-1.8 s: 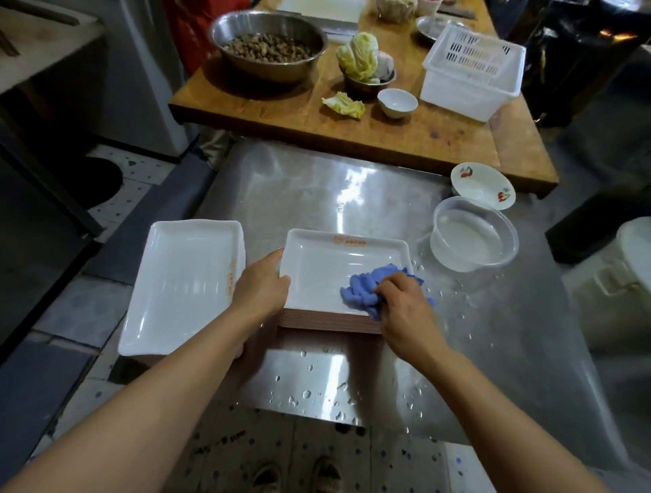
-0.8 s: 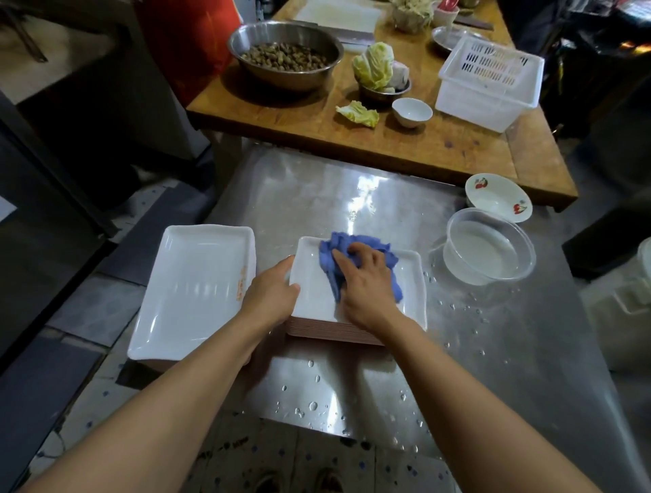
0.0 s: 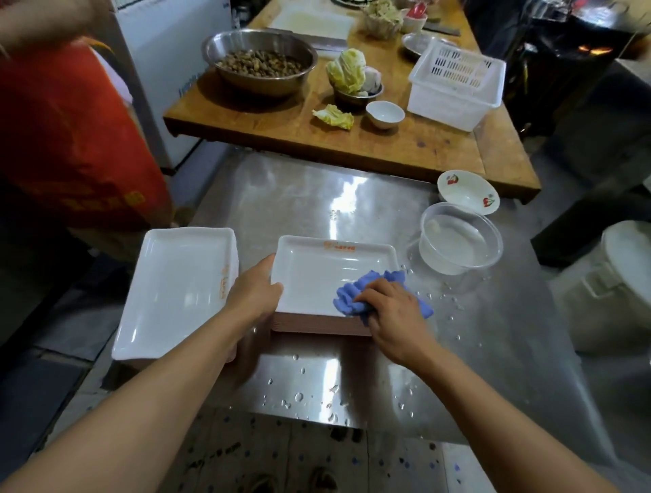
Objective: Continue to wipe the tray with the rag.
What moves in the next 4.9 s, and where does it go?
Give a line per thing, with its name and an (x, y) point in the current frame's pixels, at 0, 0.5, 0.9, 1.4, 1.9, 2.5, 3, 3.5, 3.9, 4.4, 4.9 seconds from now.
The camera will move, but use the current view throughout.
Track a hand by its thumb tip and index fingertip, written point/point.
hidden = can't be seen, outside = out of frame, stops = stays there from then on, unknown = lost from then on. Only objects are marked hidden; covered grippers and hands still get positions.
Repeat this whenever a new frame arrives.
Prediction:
blue rag: (374, 291) (382, 290) (429, 314) (463, 333) (482, 313) (405, 147) (480, 156) (532, 234) (580, 246) (484, 144) (586, 183)
red and white rectangular tray: (335, 276) (335, 276) (335, 276) (335, 279) (349, 242) (351, 256) (389, 231) (430, 226) (462, 256) (455, 255) (425, 215)
left hand: (277, 281)/(282, 252) (273, 281)/(278, 253) (289, 285)/(275, 256) (329, 331)/(340, 328) (357, 237)/(350, 234) (334, 220)/(344, 224) (352, 192)/(361, 191) (385, 212)/(383, 196) (478, 238)/(484, 160) (469, 230)/(475, 150) (394, 197)/(387, 144)
right hand: (369, 318)/(358, 314) (399, 303)/(383, 297) (431, 320)/(424, 321) (471, 317)/(454, 305) (489, 290)/(486, 275) (408, 179)/(409, 109) (468, 169)/(510, 111) (495, 251)/(530, 175) (550, 276)/(555, 165) (480, 165)/(477, 58) (553, 210)/(576, 122)

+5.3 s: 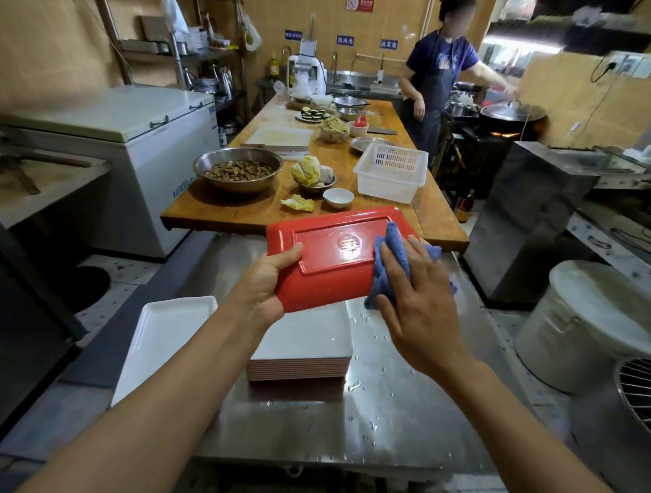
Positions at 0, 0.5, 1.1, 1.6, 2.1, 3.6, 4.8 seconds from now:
blue rag: (395, 264) (312, 263) (350, 251) (287, 294) (327, 296) (292, 324) (319, 304)
red and white rectangular tray: (341, 257) (336, 262) (299, 285) (277, 290) (246, 300) (175, 350) (168, 347)
left hand: (308, 247)/(309, 242) (295, 250)/(320, 253) (249, 263)/(269, 261) (212, 279)/(239, 283) (184, 295)/(206, 293) (156, 436)/(174, 391) (250, 339)/(248, 325)
right hand: (374, 289)/(385, 240) (296, 285)/(303, 237) (344, 254)/(349, 228) (273, 310)/(273, 275) (328, 283)/(321, 287) (286, 306)/(290, 292) (319, 305)/(320, 313)

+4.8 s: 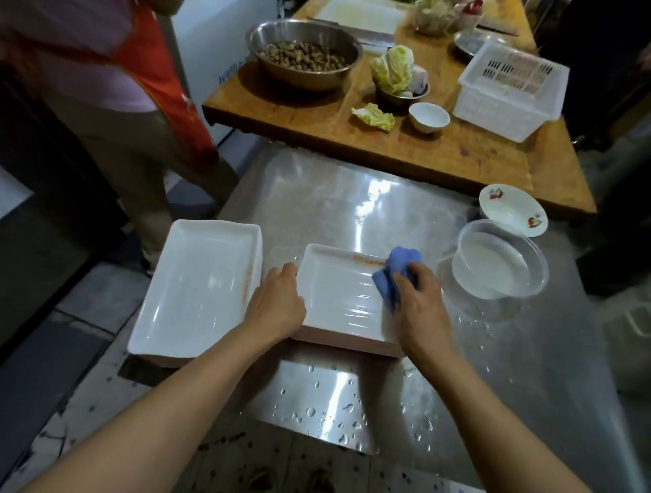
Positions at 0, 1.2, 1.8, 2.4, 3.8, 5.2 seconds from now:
blue rag: (397, 272) (312, 300) (353, 297) (397, 281) (392, 304) (378, 319)
left hand: (297, 293)/(297, 273) (297, 286)/(307, 277) (295, 289)/(309, 268) (296, 289)/(305, 270) (293, 295)/(293, 276) (288, 299)/(307, 270)
right hand: (397, 274)/(396, 284) (318, 328)/(310, 317) (354, 323)/(352, 319) (413, 316)/(403, 308) (409, 306)/(417, 287) (395, 347)/(381, 317)

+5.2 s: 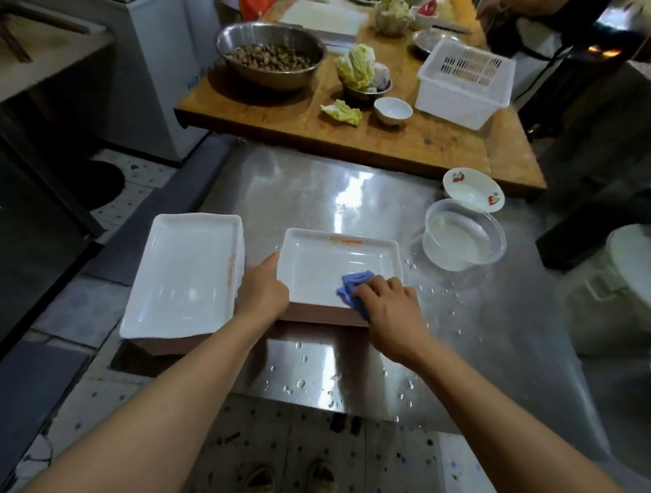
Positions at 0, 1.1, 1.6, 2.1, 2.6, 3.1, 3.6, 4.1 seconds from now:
blue rag: (356, 291) (459, 313) (489, 235) (411, 170) (455, 236) (518, 273) (492, 183) (522, 213)
red and white rectangular tray: (339, 270) (352, 261) (376, 227) (375, 256) (414, 226) (460, 266) (483, 262) (422, 238)
left hand: (271, 279)/(288, 252) (346, 289)/(351, 284) (350, 213)/(354, 212) (345, 211)/(360, 210) (362, 192)/(370, 184) (463, 222)/(432, 136) (464, 247)/(461, 178) (387, 233)/(377, 176)
right hand: (372, 314)/(358, 289) (457, 323)/(460, 306) (469, 242)/(500, 210) (423, 196)/(425, 104) (436, 230)/(478, 179) (481, 294)/(495, 227) (477, 195)/(497, 137) (522, 223)/(514, 163)

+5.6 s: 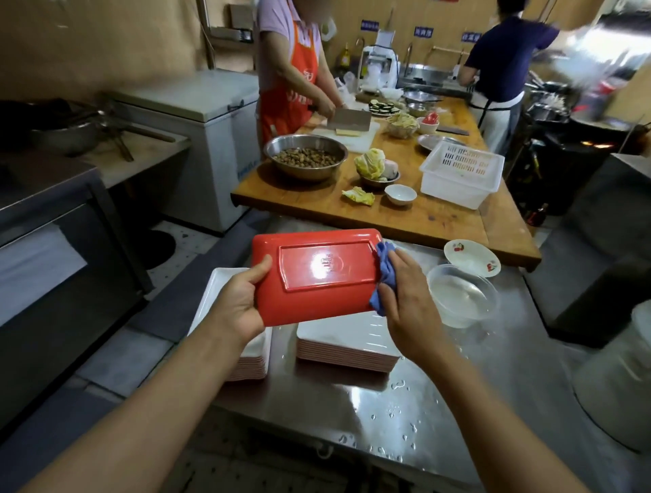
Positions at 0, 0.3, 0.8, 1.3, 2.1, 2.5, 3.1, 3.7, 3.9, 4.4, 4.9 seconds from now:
blue rag: (384, 274) (379, 290) (339, 302) (337, 317) (385, 312) (387, 322) (314, 293) (312, 327) (330, 330) (341, 317) (381, 308)
red and white rectangular tray: (319, 275) (296, 276) (232, 301) (234, 315) (231, 309) stops
left hand: (277, 255)/(292, 259) (246, 260)/(259, 261) (213, 326)/(232, 310) (206, 388)/(231, 355) (306, 317)/(301, 292) (297, 326)/(304, 309) (299, 326)/(305, 302) (313, 312)/(309, 315) (304, 323)/(306, 307) (298, 324)/(309, 304) (299, 323)/(303, 308)
right hand: (380, 282)/(387, 250) (381, 287)/(376, 285) (340, 296)/(344, 295) (337, 313)/(338, 309) (383, 313)/(390, 305) (386, 368)/(387, 346) (319, 290)/(314, 290) (317, 345)/(307, 338) (341, 351)/(331, 343) (343, 337)/(338, 319) (385, 323)/(384, 313)

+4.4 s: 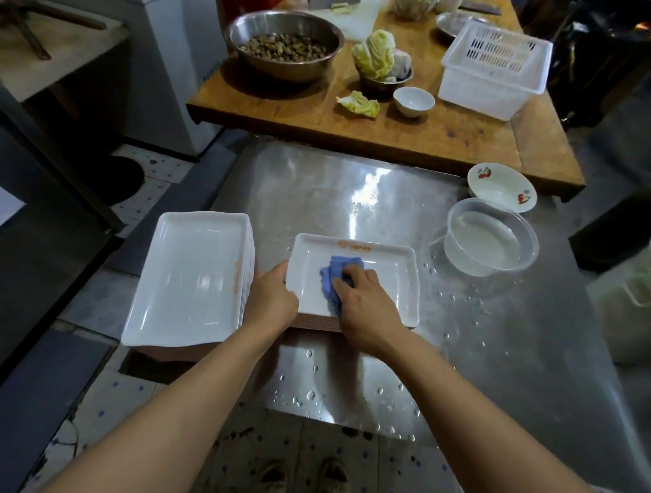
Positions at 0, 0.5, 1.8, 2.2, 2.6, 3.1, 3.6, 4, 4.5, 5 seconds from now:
blue rag: (341, 278) (392, 264) (406, 309) (457, 325) (457, 333) (470, 340) (510, 287) (462, 154) (502, 183) (501, 298)
red and white rectangular tray: (353, 280) (353, 280) (353, 280) (353, 280) (353, 280) (353, 289) (369, 253) (370, 261) (392, 265) (427, 239)
left hand: (285, 289)/(297, 261) (286, 289)/(291, 266) (335, 323)/(342, 292) (352, 318)/(371, 289) (346, 330)/(352, 332) (329, 354)/(343, 345) (383, 253)/(369, 243) (362, 222)/(364, 219) (370, 211)/(370, 206) (384, 200)/(389, 197)
right hand: (344, 305)/(336, 281) (398, 284)/(396, 270) (417, 326)/(392, 317) (459, 346)/(453, 346) (462, 343)/(452, 334) (484, 350)/(467, 340) (522, 282)/(515, 258) (460, 179)/(461, 104) (505, 186)/(522, 106) (471, 296)/(487, 269)

